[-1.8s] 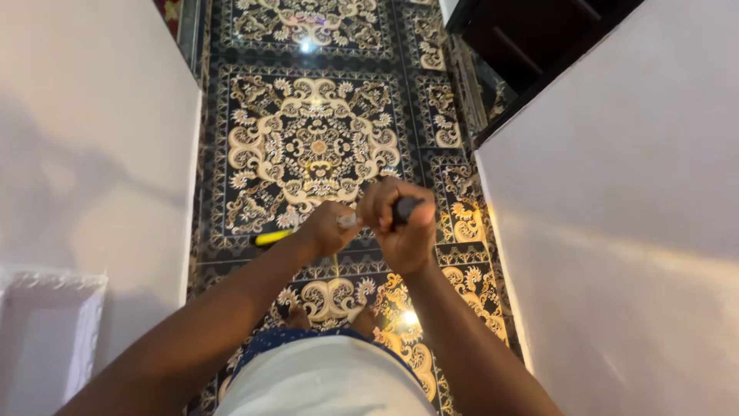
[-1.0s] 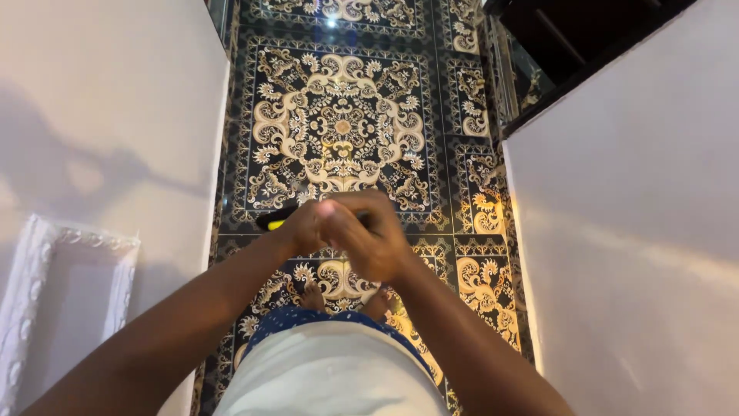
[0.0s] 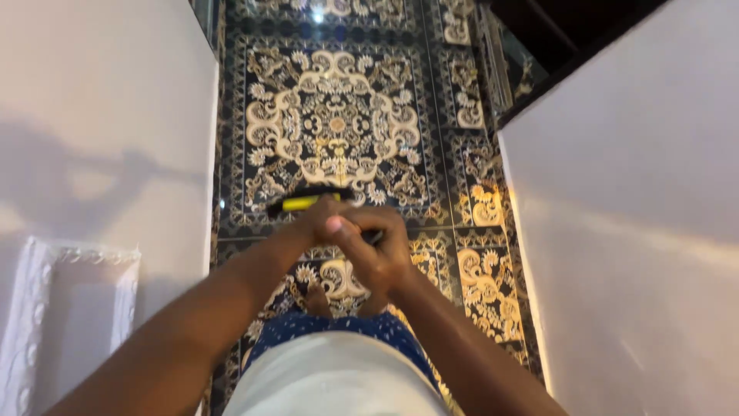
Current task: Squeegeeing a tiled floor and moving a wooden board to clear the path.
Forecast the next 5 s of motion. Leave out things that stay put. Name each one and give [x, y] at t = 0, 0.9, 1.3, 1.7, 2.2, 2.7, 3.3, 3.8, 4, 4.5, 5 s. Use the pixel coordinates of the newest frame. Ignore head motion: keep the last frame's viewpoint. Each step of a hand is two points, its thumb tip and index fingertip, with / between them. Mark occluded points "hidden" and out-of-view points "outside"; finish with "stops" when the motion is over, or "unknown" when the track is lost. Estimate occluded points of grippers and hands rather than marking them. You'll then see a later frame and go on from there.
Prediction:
long-handled broom with yellow and black head: [307, 202] [342, 161] [336, 193] [344, 179] [341, 198] [368, 187] [365, 166] [366, 162] [361, 148] [349, 182] [347, 189]
left hand: [356, 227]/[352, 224] [379, 213]/[371, 212] [404, 215]/[398, 214] [391, 203]/[382, 210] [412, 215]/[398, 219] [426, 222]/[414, 228] [406, 225]/[401, 218] [395, 216]/[378, 217] [394, 209]/[377, 215] [392, 216]/[386, 218] [405, 212]/[401, 208]
right hand: [340, 235]/[327, 233] [362, 201]/[375, 224] [406, 154]/[416, 186] [388, 175]/[397, 198] [413, 159]/[433, 186] [429, 193]/[433, 217] [380, 213]/[405, 233] [366, 229]/[394, 244] [363, 231]/[382, 245] [375, 198]/[401, 218] [393, 171]/[426, 191]

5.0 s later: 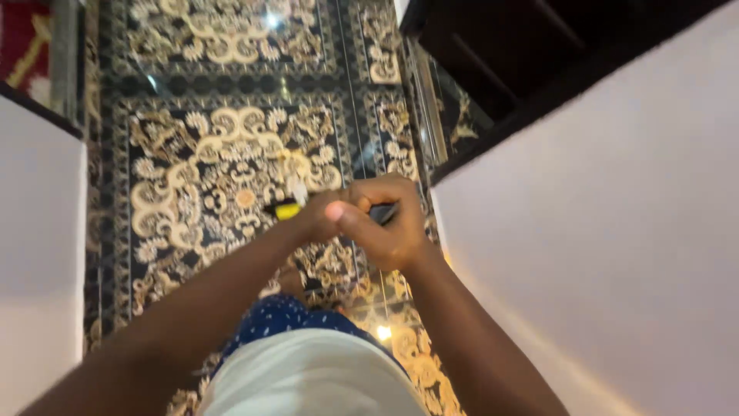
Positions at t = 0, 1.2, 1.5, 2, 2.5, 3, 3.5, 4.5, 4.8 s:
long-handled broom with yellow and black head: [291, 210] [320, 163] [316, 190] [322, 134] [331, 171] [310, 182] [329, 127] [290, 207] [270, 227]
left hand: [362, 220]/[359, 213] [360, 197]/[348, 207] [380, 218]/[373, 214] [364, 194]/[349, 198] [356, 226]/[353, 216] [384, 214]/[376, 221] [371, 194]/[360, 199] [366, 214]/[355, 226] [333, 231]/[321, 238]
right hand: [335, 209]/[378, 226] [323, 222]/[352, 236] [355, 205]/[396, 224] [331, 226]/[365, 237] [317, 224]/[353, 233] [358, 174]/[389, 199] [330, 219]/[352, 231] [365, 231]/[399, 250] [292, 246]/[333, 257]

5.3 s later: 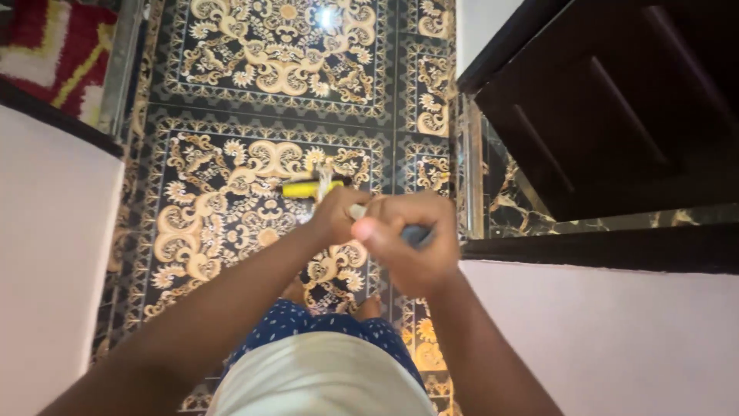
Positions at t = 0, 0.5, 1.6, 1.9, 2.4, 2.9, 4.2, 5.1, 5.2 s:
long-handled broom with yellow and black head: [313, 188] [310, 100] [306, 98] [306, 95] [259, 118] [255, 77] [276, 84] [267, 72] [260, 79]
left hand: [382, 225]/[369, 220] [342, 167]/[325, 176] [353, 142]/[343, 147] [328, 146]/[309, 156] [326, 157]/[324, 152] [305, 137]/[286, 151] [313, 137]/[296, 145] [308, 143]/[287, 151] [313, 144]/[292, 153]
right hand: [363, 224]/[399, 252] [287, 202]/[313, 215] [344, 97]/[368, 117] [274, 149]/[302, 162] [264, 116]/[290, 137] [246, 144]/[287, 158] [257, 135]/[287, 152] [253, 154]/[287, 164] [256, 137]/[298, 152]

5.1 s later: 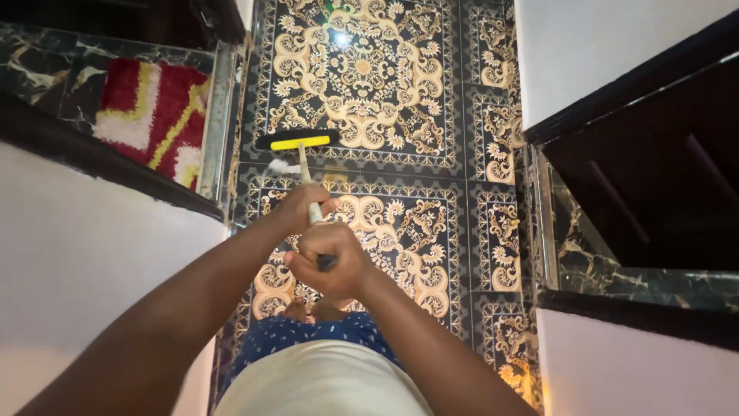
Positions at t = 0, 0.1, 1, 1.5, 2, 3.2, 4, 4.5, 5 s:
long-handled broom with yellow and black head: [300, 143] [294, 159] [279, 199] [298, 166] [314, 144] [334, 205] [327, 212] [352, 209] [368, 197]
left hand: [339, 205]/[316, 211] [345, 210]/[322, 217] [322, 228]/[310, 228] [353, 218]/[341, 222] [341, 220]/[333, 220] [383, 235]/[366, 236] [372, 248]/[362, 243] [407, 259]/[390, 261] [399, 241]/[381, 244]
right hand: [288, 256]/[326, 266] [297, 256]/[342, 268] [269, 249]/[312, 267] [315, 247]/[355, 270] [311, 258]/[345, 269] [345, 245]/[383, 268] [376, 233]/[406, 265] [391, 269]/[418, 302] [368, 260]/[397, 282]

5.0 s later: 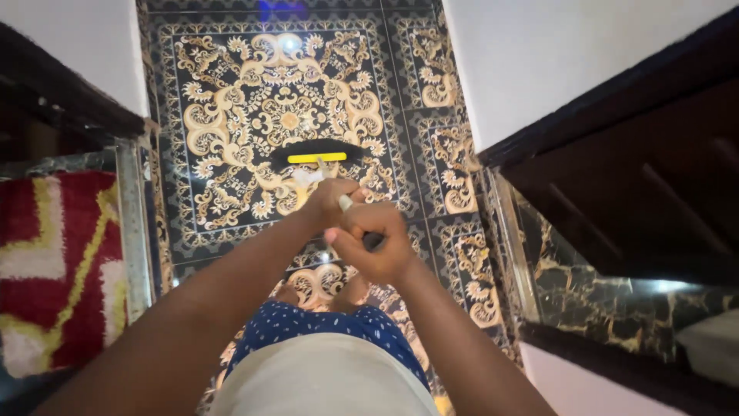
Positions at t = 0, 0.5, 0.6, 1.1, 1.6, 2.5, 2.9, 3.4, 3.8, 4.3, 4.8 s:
long-handled broom with yellow and black head: [318, 158] [316, 181] [318, 164] [326, 185] [348, 144] [355, 157] [364, 78] [356, 136] [355, 85] [342, 107] [343, 106]
left hand: [367, 194]/[349, 202] [362, 230]/[359, 213] [363, 200]/[345, 206] [390, 226]/[386, 218] [410, 201]/[393, 208] [408, 202]/[406, 194] [394, 162]/[378, 165] [404, 185]/[402, 172] [419, 144]/[397, 156] [389, 165]/[386, 145] [399, 155]/[396, 149]
right hand: [332, 233]/[370, 248] [338, 235]/[379, 249] [333, 240]/[373, 250] [386, 217]/[422, 240] [400, 222]/[433, 249] [405, 176]/[447, 198] [365, 212]/[393, 225] [393, 172]/[424, 195] [402, 183]/[431, 207] [369, 161]/[402, 174] [389, 145]/[424, 171]

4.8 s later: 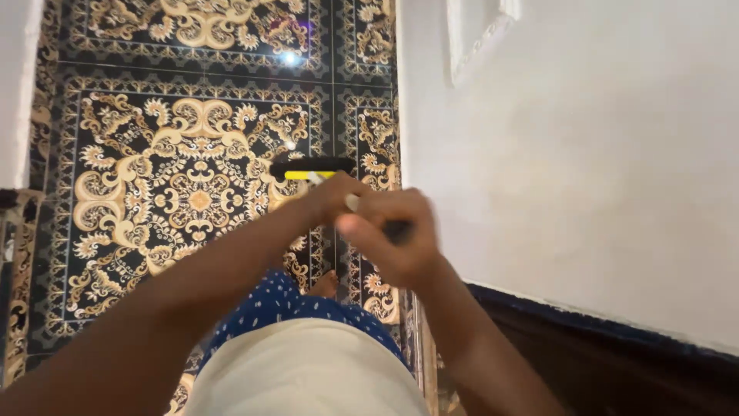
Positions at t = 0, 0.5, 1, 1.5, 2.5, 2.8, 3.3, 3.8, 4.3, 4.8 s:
long-handled broom with yellow and black head: [313, 174] [313, 160] [341, 133] [306, 181] [273, 118] [264, 188] [266, 135] [239, 175] [210, 173] [199, 136]
left hand: [370, 217]/[368, 210] [394, 197]/[385, 204] [377, 207]/[363, 208] [370, 225]/[371, 213] [323, 187]/[311, 194] [349, 205]/[336, 214] [324, 182]/[312, 196] [307, 207]/[292, 208] [308, 195]/[296, 200] [279, 193]/[268, 201]
right hand: [347, 222]/[382, 247] [390, 225]/[416, 259] [334, 255]/[365, 268] [345, 225]/[379, 248] [277, 252]/[313, 260] [327, 225]/[362, 249] [274, 253]/[313, 259] [252, 259]/[295, 261] [268, 214]/[303, 240] [239, 264]/[279, 267]

